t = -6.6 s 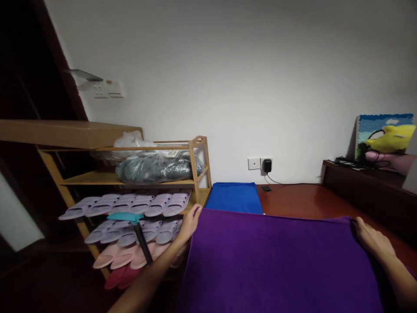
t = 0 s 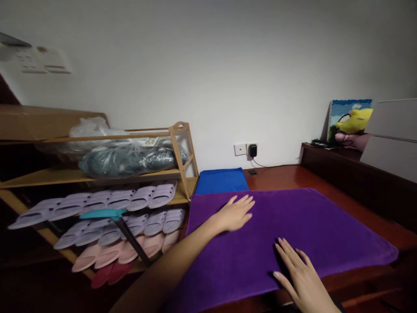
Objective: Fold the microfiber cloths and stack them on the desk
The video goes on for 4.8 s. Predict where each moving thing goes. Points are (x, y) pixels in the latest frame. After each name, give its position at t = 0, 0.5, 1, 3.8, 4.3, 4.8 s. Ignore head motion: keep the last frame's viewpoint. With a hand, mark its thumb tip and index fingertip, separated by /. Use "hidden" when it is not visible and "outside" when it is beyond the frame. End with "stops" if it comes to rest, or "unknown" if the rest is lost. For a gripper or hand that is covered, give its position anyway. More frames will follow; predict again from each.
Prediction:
purple microfiber cloth: (268, 237) (273, 233) (272, 233) (275, 233) (266, 233) (293, 196)
left hand: (252, 214)/(258, 203) (268, 200)/(264, 193) (268, 201)/(263, 192) (262, 183)/(261, 185) (248, 152)/(247, 155) (220, 139)/(218, 140)

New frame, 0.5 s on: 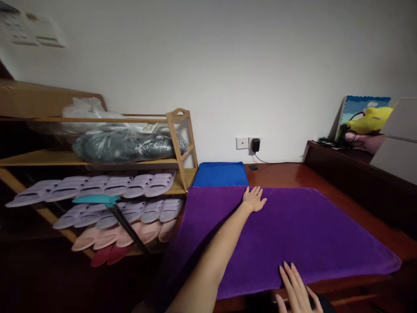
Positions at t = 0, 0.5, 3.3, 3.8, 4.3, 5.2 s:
purple microfiber cloth: (268, 232) (268, 233) (270, 232) (262, 233) (296, 199) (260, 223)
left hand: (266, 199)/(262, 191) (266, 199)/(262, 190) (261, 181)/(260, 182) (249, 147)/(248, 150) (219, 130)/(217, 131) (130, 127)/(133, 134)

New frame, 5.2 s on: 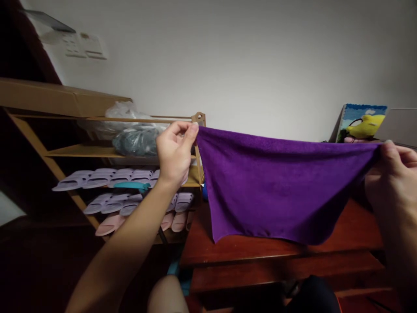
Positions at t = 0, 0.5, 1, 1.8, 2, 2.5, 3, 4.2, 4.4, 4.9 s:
purple microfiber cloth: (277, 187) (276, 220) (261, 222) (252, 217) (251, 216) (251, 220) (249, 220) (249, 217) stops
left hand: (200, 124)/(196, 129) (156, 126)/(158, 133) (208, 169)/(207, 175) (213, 172)/(212, 179) (214, 172)/(213, 178) (234, 184)/(233, 176) (240, 190)/(238, 182) (228, 251)/(237, 225) (221, 276)/(232, 235) (216, 259)/(231, 242)

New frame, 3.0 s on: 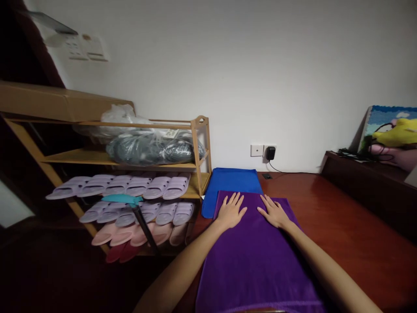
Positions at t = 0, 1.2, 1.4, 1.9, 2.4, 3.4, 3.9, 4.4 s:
left hand: (246, 207)/(244, 196) (228, 300)/(241, 261) outside/(234, 277) (212, 312)/(233, 288) (194, 293)/(223, 281) (196, 283)/(224, 267) (220, 248)/(228, 227) (224, 208)/(227, 204)
right hand: (259, 208)/(261, 196) (296, 293)/(286, 258) (306, 309)/(296, 269) outside/(301, 274) outside/(303, 277) outside/(303, 278) (311, 253)/(302, 230) (289, 213)/(288, 202)

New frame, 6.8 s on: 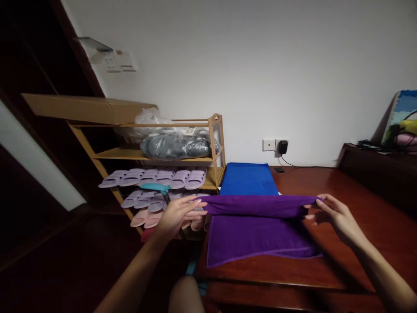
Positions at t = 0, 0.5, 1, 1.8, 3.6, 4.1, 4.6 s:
purple microfiber cloth: (259, 224) (252, 212) (257, 190) (255, 177) (250, 188) (249, 191) (251, 196)
left hand: (203, 201)/(201, 197) (205, 165)/(201, 167) (204, 142)/(199, 147) (216, 142)/(215, 141) (233, 168)/(228, 157) (238, 174)/(235, 170) (240, 179)/(236, 174)
right hand: (316, 200)/(317, 202) (310, 175)/(313, 176) (316, 150)/(321, 150) (298, 143)/(303, 141) (267, 168)/(273, 161) (262, 174)/(265, 170) (263, 180)/(265, 175)

